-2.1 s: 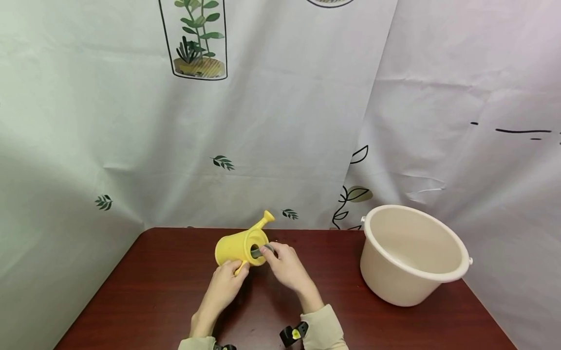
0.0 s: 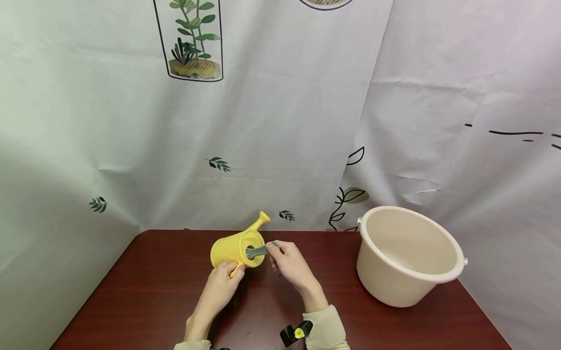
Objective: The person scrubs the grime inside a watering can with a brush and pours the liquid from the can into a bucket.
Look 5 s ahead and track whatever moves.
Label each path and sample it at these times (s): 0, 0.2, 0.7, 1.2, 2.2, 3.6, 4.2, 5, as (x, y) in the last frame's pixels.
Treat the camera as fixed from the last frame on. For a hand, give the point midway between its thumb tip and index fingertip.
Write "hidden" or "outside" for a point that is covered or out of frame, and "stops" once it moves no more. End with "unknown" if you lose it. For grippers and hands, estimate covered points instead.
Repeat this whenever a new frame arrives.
right hand: (263, 256) (261, 257) (252, 262) (255, 261) (258, 260) (260, 258) (250, 261) (266, 258)

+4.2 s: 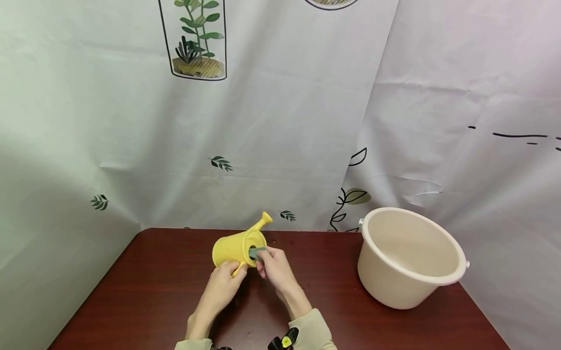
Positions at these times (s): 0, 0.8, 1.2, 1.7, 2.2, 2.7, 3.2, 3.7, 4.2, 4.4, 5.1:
right hand: (252, 260) (267, 258) (262, 258) (255, 261) (258, 258) (266, 258) (251, 259) (255, 258) (267, 256) (266, 255) (251, 255)

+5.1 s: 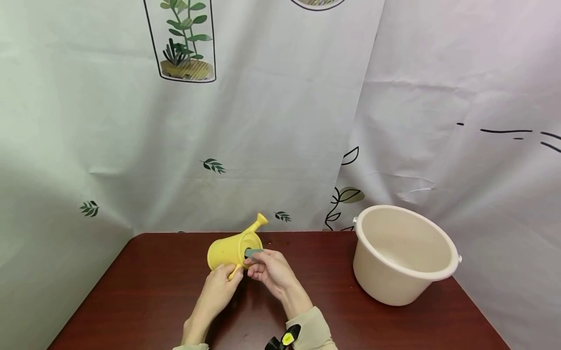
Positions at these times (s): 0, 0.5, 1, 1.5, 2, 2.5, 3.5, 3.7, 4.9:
right hand: (245, 257) (253, 256) (256, 255) (252, 251) (247, 252) (256, 251) (246, 256) (247, 256) (250, 253)

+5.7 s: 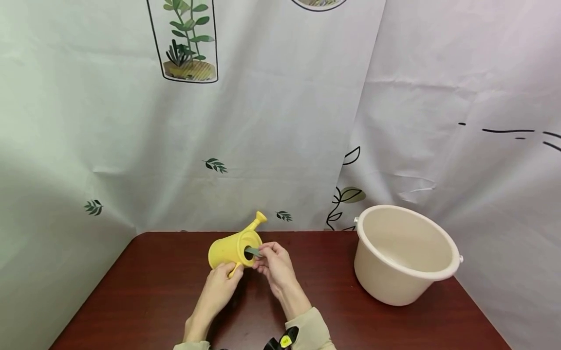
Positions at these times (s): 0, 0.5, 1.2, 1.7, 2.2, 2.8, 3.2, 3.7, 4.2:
right hand: (253, 252) (254, 253) (249, 257) (246, 258) (251, 254) (246, 261) stops

